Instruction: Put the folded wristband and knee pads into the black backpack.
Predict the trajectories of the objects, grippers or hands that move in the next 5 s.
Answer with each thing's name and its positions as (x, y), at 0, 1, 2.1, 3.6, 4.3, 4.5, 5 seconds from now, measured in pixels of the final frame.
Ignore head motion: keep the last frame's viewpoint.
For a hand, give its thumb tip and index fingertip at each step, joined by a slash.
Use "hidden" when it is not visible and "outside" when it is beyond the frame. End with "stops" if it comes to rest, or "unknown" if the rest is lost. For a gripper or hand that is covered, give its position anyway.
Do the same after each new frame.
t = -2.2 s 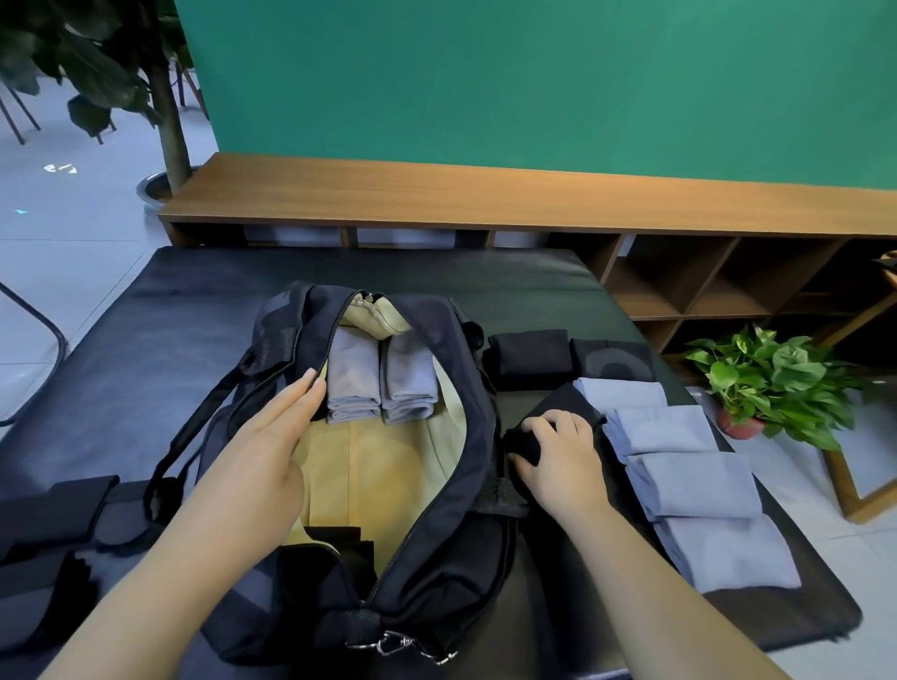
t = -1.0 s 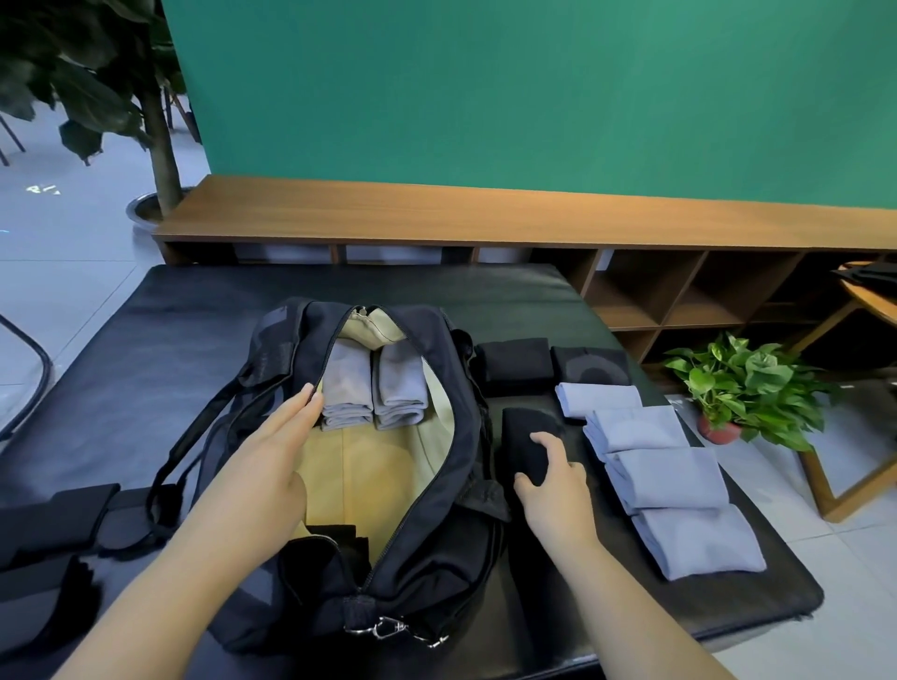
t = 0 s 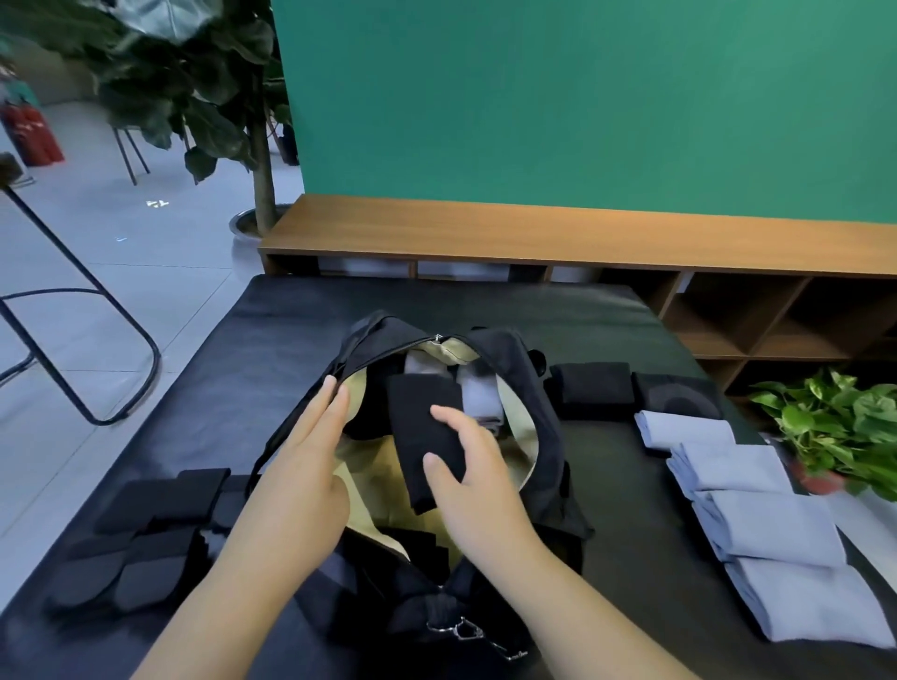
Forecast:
black backpack: (421, 491) (420, 488) hidden (446, 471) (448, 486) stops
folded black knee pad: (425, 437) (371, 472) (387, 486) stops
folded black knee pad: (591, 388) (591, 388) (591, 388) (602, 404) (607, 442) stops
right hand: (427, 451)/(424, 405) (371, 479)/(385, 441) (565, 409)/(560, 391) (576, 406)/(568, 433) (596, 458)/(618, 435) (590, 456)/(601, 433) (594, 458)/(597, 429)

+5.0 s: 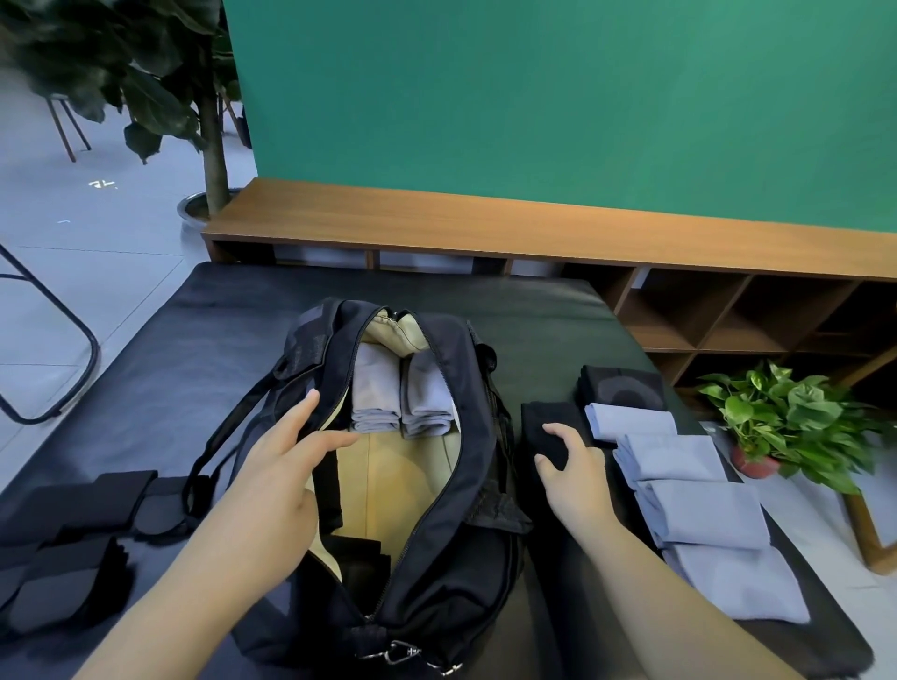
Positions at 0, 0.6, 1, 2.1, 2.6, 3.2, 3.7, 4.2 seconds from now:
black backpack: (383, 484) (378, 485) (364, 491) (368, 487) (368, 485) (386, 484) stops
folded black knee pad: (551, 437) (547, 395) (386, 443) (372, 467) (368, 463) (384, 471) stops
left hand: (286, 480)/(362, 423) (278, 478)/(308, 388) (270, 480)/(295, 374) (272, 487)/(299, 386) (277, 496)/(304, 393) (370, 502)/(407, 424) (410, 512)/(447, 445) (408, 505)/(442, 442)
right hand: (541, 451)/(545, 422) (526, 415)/(543, 372) (382, 450)/(377, 403) (393, 522)/(362, 452) (405, 504)/(362, 435) (555, 521)/(537, 489) (664, 566)/(689, 526) (650, 520)/(688, 493)

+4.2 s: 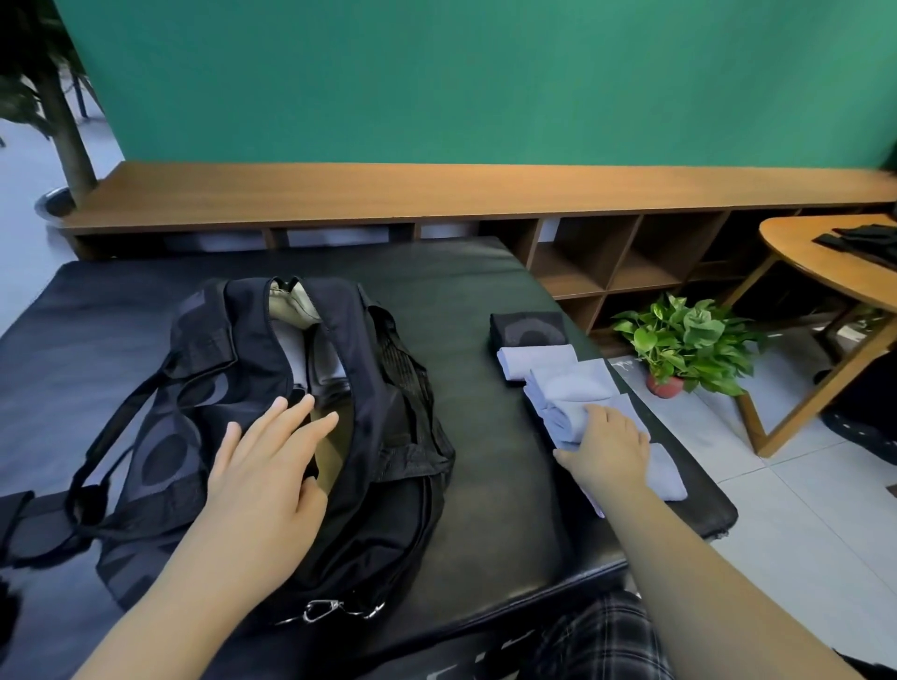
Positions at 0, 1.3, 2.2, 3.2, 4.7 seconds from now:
black backpack: (287, 449) (287, 449) (287, 449) (266, 459) (254, 453)
folded light gray knee pad: (594, 421) (480, 456) (475, 457) (372, 393) (322, 423)
left hand: (309, 466)/(336, 399) (286, 469)/(309, 396) (278, 467)/(305, 396) (217, 476)/(199, 383) (173, 499)/(161, 397)
right hand: (558, 442)/(588, 412) (484, 503)/(469, 462) (484, 461)/(480, 420) (392, 405)/(351, 373) (355, 421)/(321, 389)

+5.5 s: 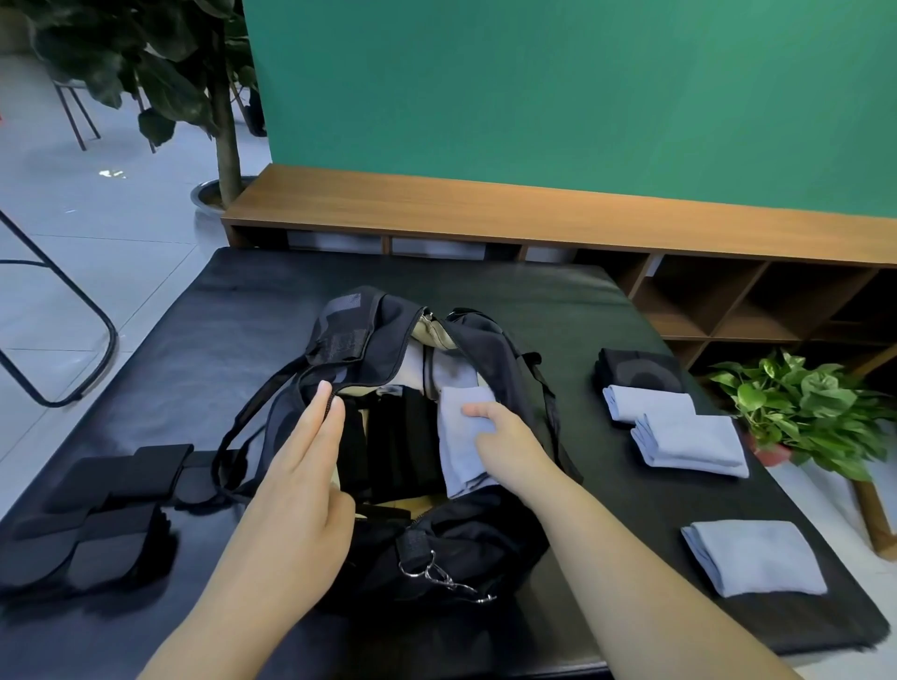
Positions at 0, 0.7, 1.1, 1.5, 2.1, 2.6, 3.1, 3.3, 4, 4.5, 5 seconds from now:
left hand: (338, 480)/(342, 385) (341, 477)/(347, 385) (350, 480)/(355, 386) (350, 479)/(354, 386) (347, 478)/(351, 383) (343, 474)/(342, 373) (343, 476)/(340, 372) (339, 472)/(335, 368) (328, 470)/(329, 366) (330, 474)/(341, 368) (367, 465)/(373, 369)
right hand: (497, 439)/(466, 403) (458, 505)/(478, 418) (507, 500)/(491, 418) (509, 476)/(461, 427) (479, 492)/(460, 444) (508, 471)/(506, 482) (534, 460)/(534, 464) (526, 451)/(518, 448) (453, 483)/(465, 433) (388, 491)/(379, 430) (550, 430)/(546, 404)

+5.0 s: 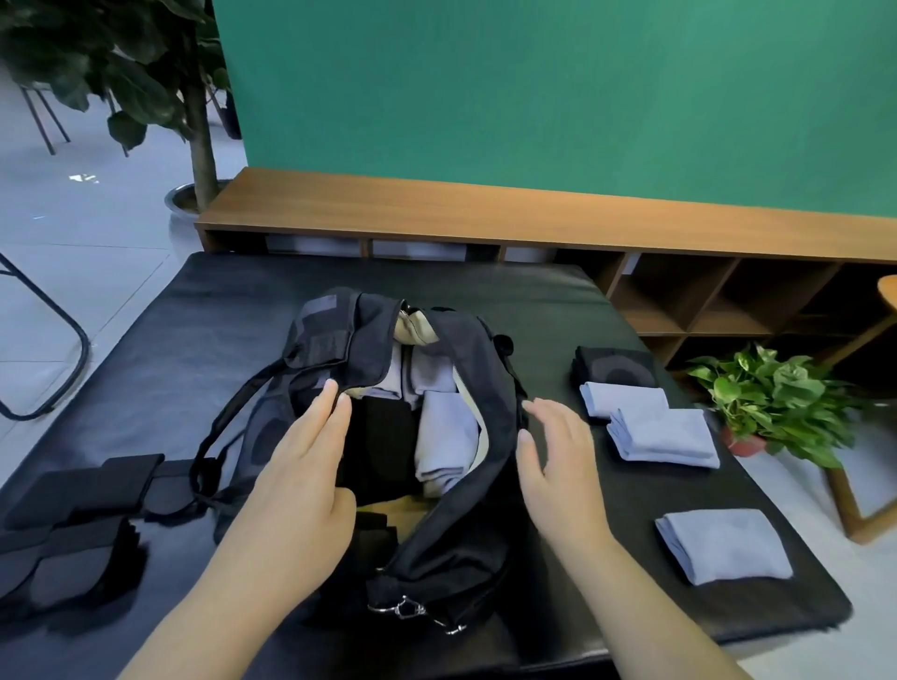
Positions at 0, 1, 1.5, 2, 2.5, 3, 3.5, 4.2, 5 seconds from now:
folded light gray knee pad: (663, 436) (671, 432) (633, 440) (578, 455) (588, 401) (454, 393) (355, 398) (324, 364) (326, 361)
left hand: (338, 469)/(343, 372) (364, 472)/(375, 381) (362, 474)/(369, 383) (327, 462)/(326, 370) (281, 445)/(346, 415) (258, 409)/(268, 320) (257, 401)/(270, 311) (267, 392)/(278, 293) (272, 404)/(282, 309)
right hand: (524, 428)/(520, 402) (631, 425)/(651, 419) (597, 445)/(605, 443) (560, 480)/(549, 448) (570, 434)/(560, 389) (447, 425)/(430, 370) (352, 411)/(338, 360) (313, 367)/(317, 326) (323, 422)/(304, 373)

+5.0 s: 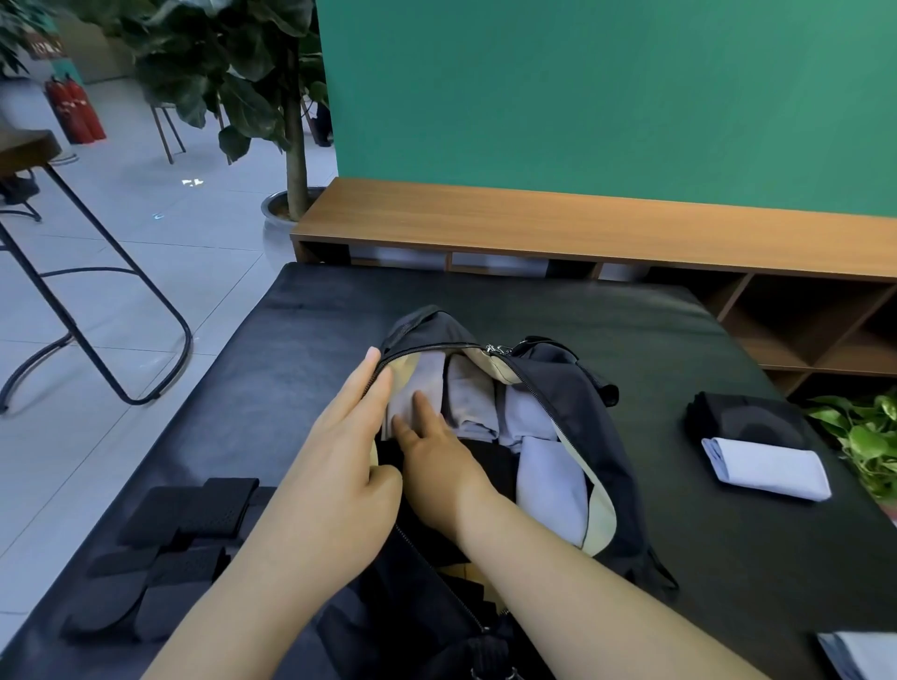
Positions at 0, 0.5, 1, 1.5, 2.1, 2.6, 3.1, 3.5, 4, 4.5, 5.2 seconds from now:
folded light gray knee pad: (416, 390) (480, 398) stops
small folded light gray wristband: (767, 468) (767, 468) (767, 468) (767, 466) (764, 499) (729, 581) (722, 591) (722, 591) (722, 591) hidden hidden
folded light gray knee pad: (863, 656) (863, 656) (863, 656) (863, 656) (863, 656) (863, 656) (863, 656) outside (856, 620) (724, 579) (702, 568)
left hand: (378, 460)/(393, 353) (402, 479)/(404, 374) (511, 481)/(486, 392) (520, 484)/(496, 396) (517, 485)/(494, 399) (513, 504)/(494, 415) (520, 514)/(502, 425) (520, 515)/(503, 427) (517, 518)/(498, 430) (508, 520)/(489, 434) (504, 517)/(483, 431)
right hand: (414, 462)/(396, 405) (462, 434)/(434, 398) (708, 457)/(683, 430) (722, 476)/(742, 450) (732, 505)/(739, 492) (704, 621)/(699, 586) (800, 670)/(869, 627) (853, 676)/(836, 630) (848, 673)/(882, 619) (711, 615)/(718, 574) (705, 585)/(730, 534)

